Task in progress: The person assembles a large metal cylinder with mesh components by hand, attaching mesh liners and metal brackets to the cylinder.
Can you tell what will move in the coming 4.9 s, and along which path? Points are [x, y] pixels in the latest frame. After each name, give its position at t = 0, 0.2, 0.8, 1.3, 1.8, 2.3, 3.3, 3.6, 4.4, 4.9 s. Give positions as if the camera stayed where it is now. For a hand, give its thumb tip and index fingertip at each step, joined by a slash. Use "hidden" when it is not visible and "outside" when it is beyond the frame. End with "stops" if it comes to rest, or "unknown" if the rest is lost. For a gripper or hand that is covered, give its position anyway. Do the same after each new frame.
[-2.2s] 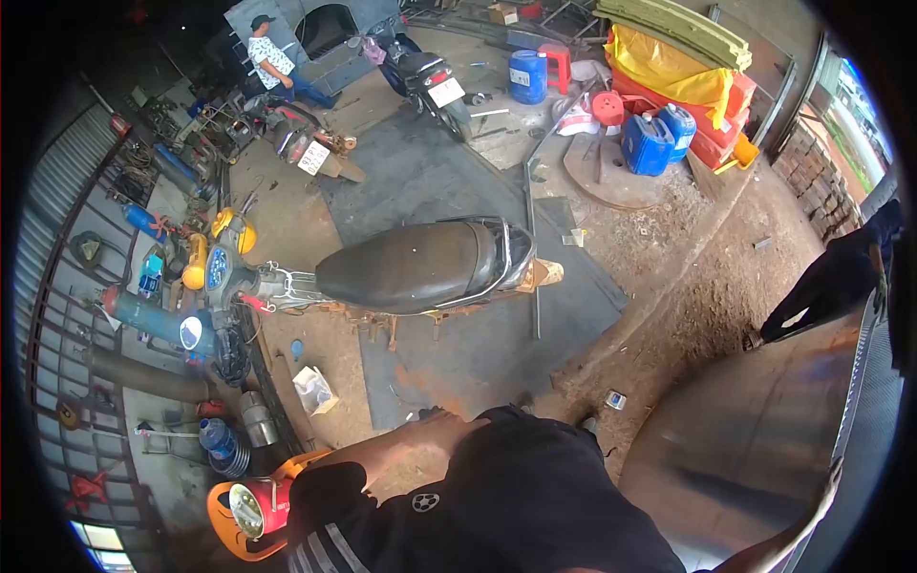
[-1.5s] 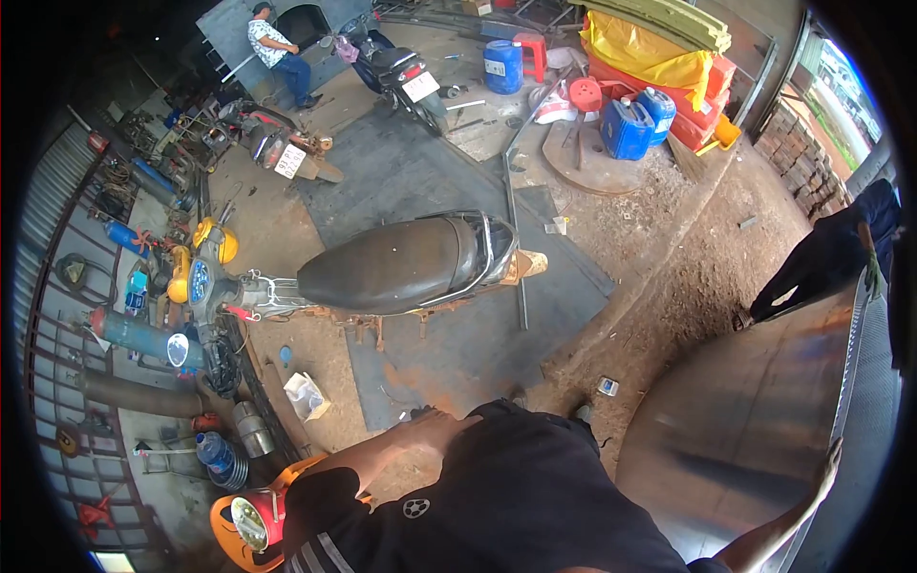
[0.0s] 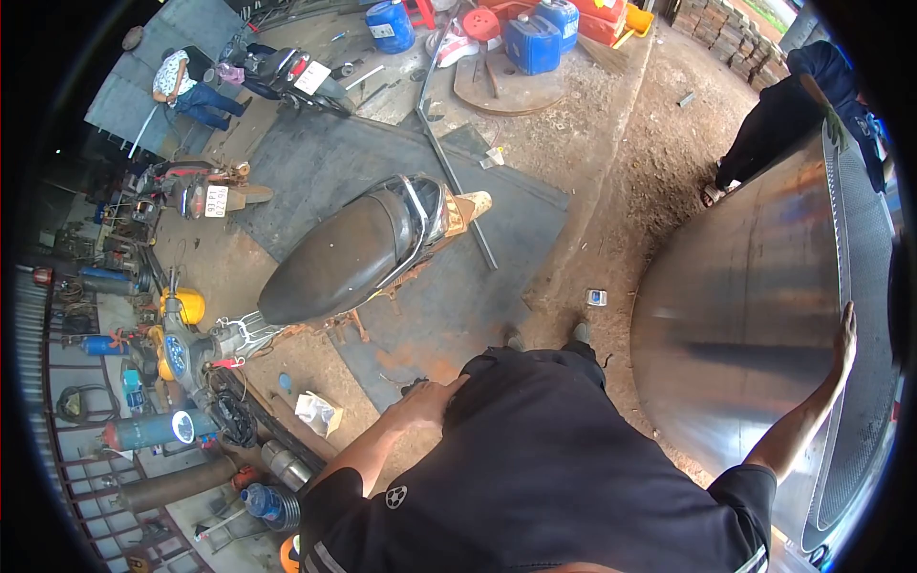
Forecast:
left hand: [449, 421]/[464, 372] [451, 419]/[464, 372] [453, 417]/[464, 372] [452, 414]/[465, 369] [455, 413]/[463, 370] [514, 337]/[541, 316] [505, 340]/[530, 318] [518, 334]/[542, 311] [476, 372]/[494, 343] [453, 401]/[466, 367]

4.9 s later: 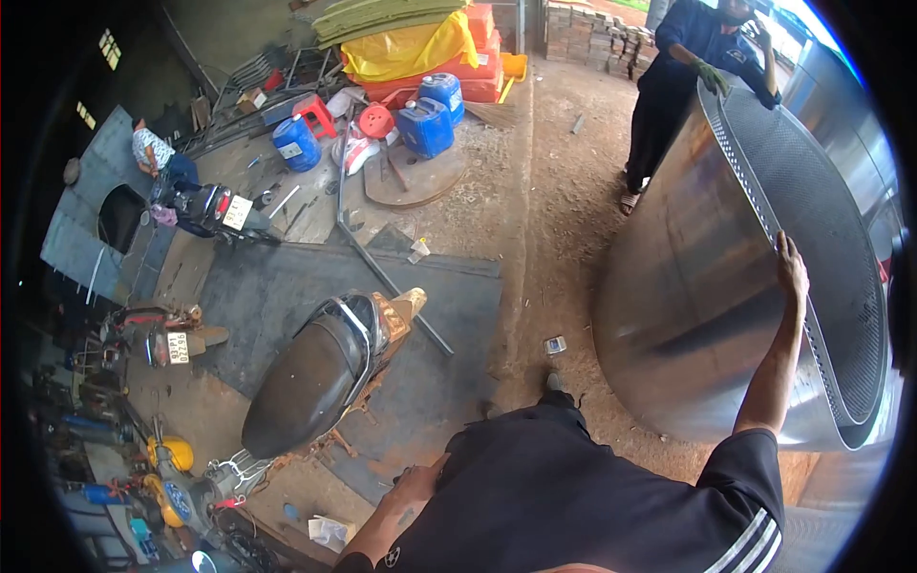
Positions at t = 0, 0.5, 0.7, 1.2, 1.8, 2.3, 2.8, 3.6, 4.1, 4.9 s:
green and black work gloves: [403, 476] [400, 480] [400, 481] [401, 481] [402, 484] [405, 484] [431, 423] [485, 337] [479, 193] [502, 85]
left hand: [442, 486]/[443, 453] [443, 494]/[445, 454] [444, 492]/[445, 453] [446, 489]/[443, 454] [446, 491]/[444, 457] [450, 481]/[446, 448] [477, 428]/[473, 397] [498, 341]/[484, 343] [489, 194]/[482, 201] [513, 82]/[512, 87]
right hand: [783, 234]/[788, 237] [778, 238]/[787, 234] [781, 236]/[787, 236] [781, 234]/[788, 238] [780, 235]/[789, 239] [780, 235]/[786, 234] [740, 207]/[747, 192] [573, 189]/[576, 189] [596, 167]/[597, 174] [576, 126]/[578, 133]

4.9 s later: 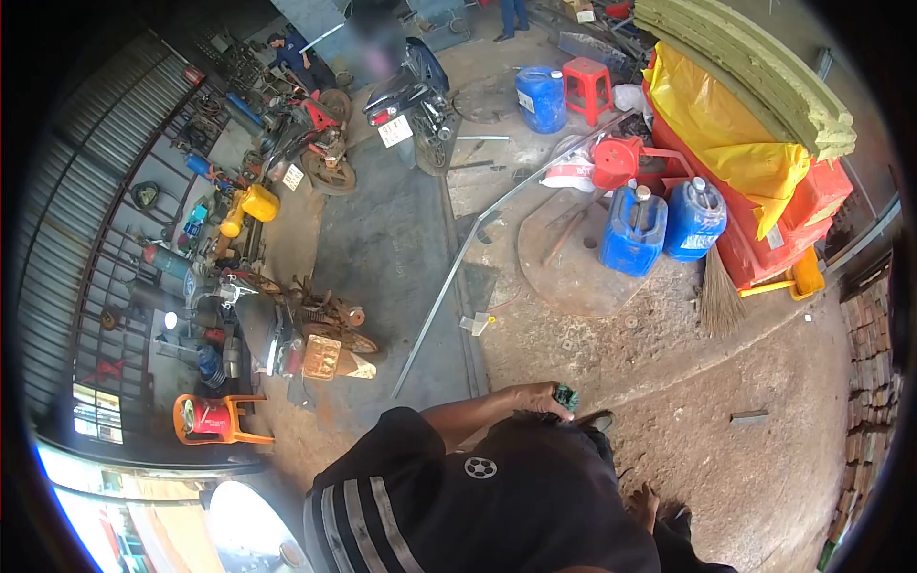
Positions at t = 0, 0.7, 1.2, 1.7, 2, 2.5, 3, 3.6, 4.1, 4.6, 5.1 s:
green and black work gloves: [563, 400] [716, 315] [765, 238] [784, 256] [786, 249] [789, 238] [766, 239] [756, 255] [787, 258] [783, 281] [774, 285]
left hand: [571, 420]/[564, 418] [719, 330]/[713, 320] [773, 248]/[764, 235] [795, 264]/[781, 259] [809, 260]/[801, 259] [800, 247]/[787, 242] [776, 244]/[765, 238] [766, 257]/[756, 254] [795, 259]/[789, 259] [790, 278]/[784, 280] [783, 283]/[773, 285]
right hand: [644, 482]/[639, 484] [763, 346]/[758, 349] [840, 247]/[837, 251] [832, 107]/[838, 102] [833, 108]/[833, 106] [807, 111]/[804, 96] [809, 90]/[810, 95] [805, 77]/[801, 85] [812, 85]/[806, 79] [786, 82]/[784, 79] [800, 84]/[800, 70]

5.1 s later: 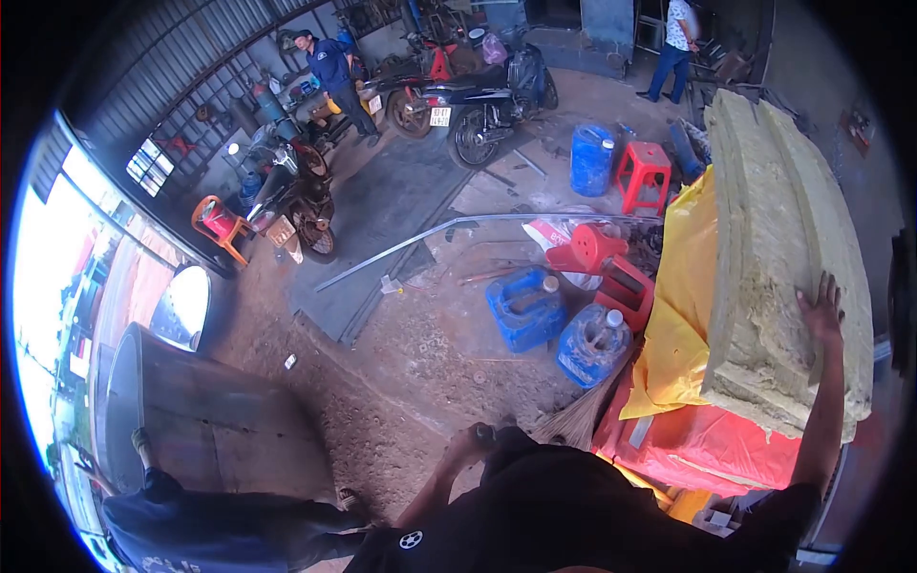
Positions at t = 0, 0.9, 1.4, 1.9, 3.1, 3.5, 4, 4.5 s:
green and black work gloves: [483, 434] [481, 450] [471, 497] [464, 500] [463, 504] [468, 539] [438, 506] [457, 511]
left hand: [495, 444]/[487, 434] [494, 459]/[487, 449] [490, 481]/[483, 476] [479, 488]/[477, 485] [479, 511]/[470, 504] [481, 540]/[475, 539] [449, 508]/[443, 507] [473, 512]/[466, 513]
right hand: [802, 290]/[825, 273] [837, 280]/[845, 279] [826, 283]/[845, 281] [820, 287]/[844, 276] [572, 427]/[571, 411] [533, 416]/[529, 406] [552, 413]/[552, 406] [591, 418]/[594, 408]

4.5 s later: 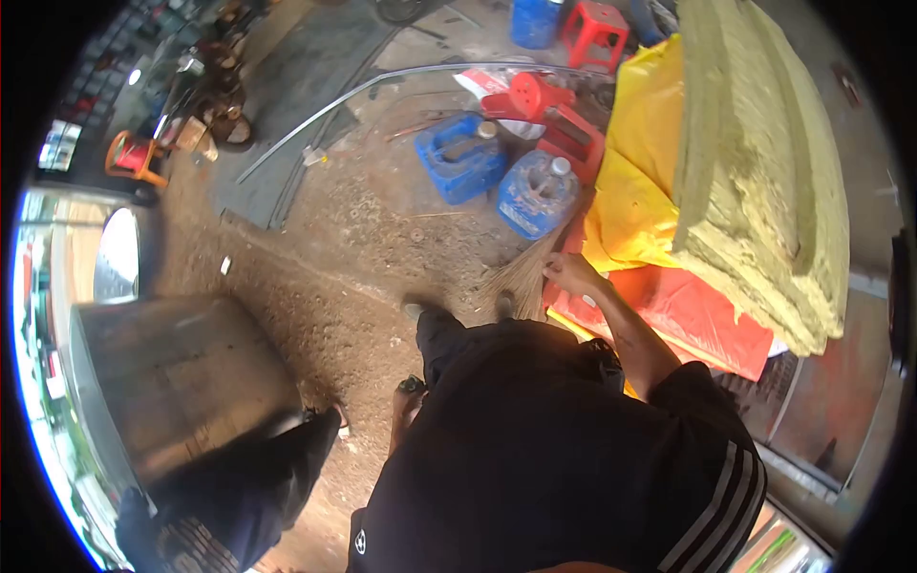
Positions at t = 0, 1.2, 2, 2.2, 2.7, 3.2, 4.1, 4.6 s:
green and black work gloves: [411, 388] [418, 342] [420, 343] [420, 344] [421, 339] [418, 339] [426, 372] [424, 379]
left hand: [428, 387]/[422, 389] [434, 339]/[431, 338] [432, 360]/[428, 358] [432, 366]/[429, 363] [431, 376]/[428, 372] [424, 390]/[421, 386] [440, 351]/[437, 349] [436, 363]/[430, 358]
right hand: [544, 272]/[546, 261] [720, 269]/[706, 254] [709, 281]/[695, 278] [733, 291]/[730, 291] [734, 276]/[734, 275] [689, 280]/[675, 260] [669, 305]/[691, 290] [659, 326]/[675, 303]

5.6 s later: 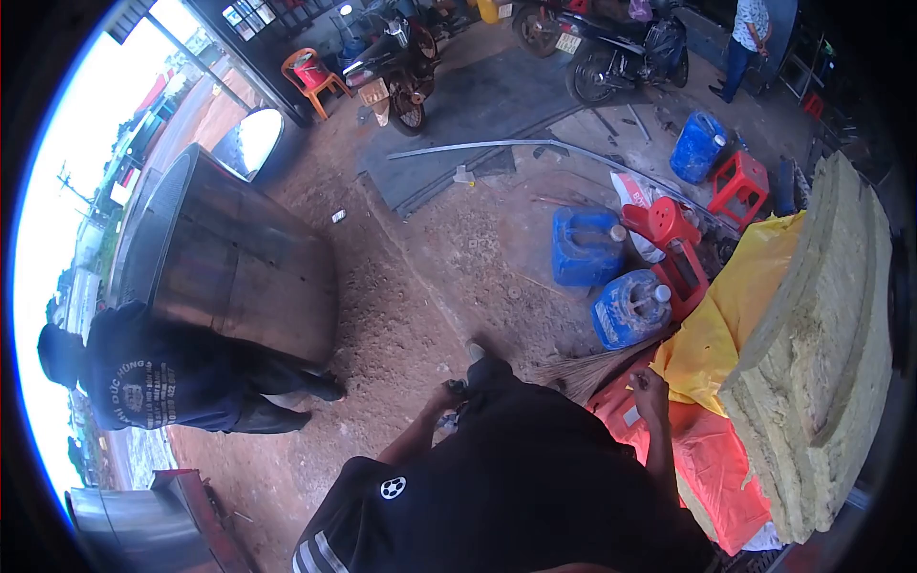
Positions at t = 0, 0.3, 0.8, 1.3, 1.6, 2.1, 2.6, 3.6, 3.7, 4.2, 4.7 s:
green and black work gloves: [453, 394] [438, 397] [406, 355] [348, 333] [329, 332] [237, 232] [191, 192] [195, 189] [195, 193] [196, 192] [187, 186]
left hand: [471, 395]/[461, 395] [449, 402]/[450, 401] [420, 358]/[414, 357] [358, 327]/[358, 336] [334, 326]/[334, 334] [231, 221]/[231, 229] [182, 176]/[176, 189] stops
right hand: [630, 376]/[632, 374] [606, 362]/[611, 355] [564, 336]/[573, 332] [538, 302]/[541, 304] [493, 234]/[497, 235] [459, 178]/[461, 179] [436, 162]/[441, 163] [368, 118]/[373, 118] [356, 122]/[361, 122] [364, 134]/[369, 135] [360, 142]/[363, 143]

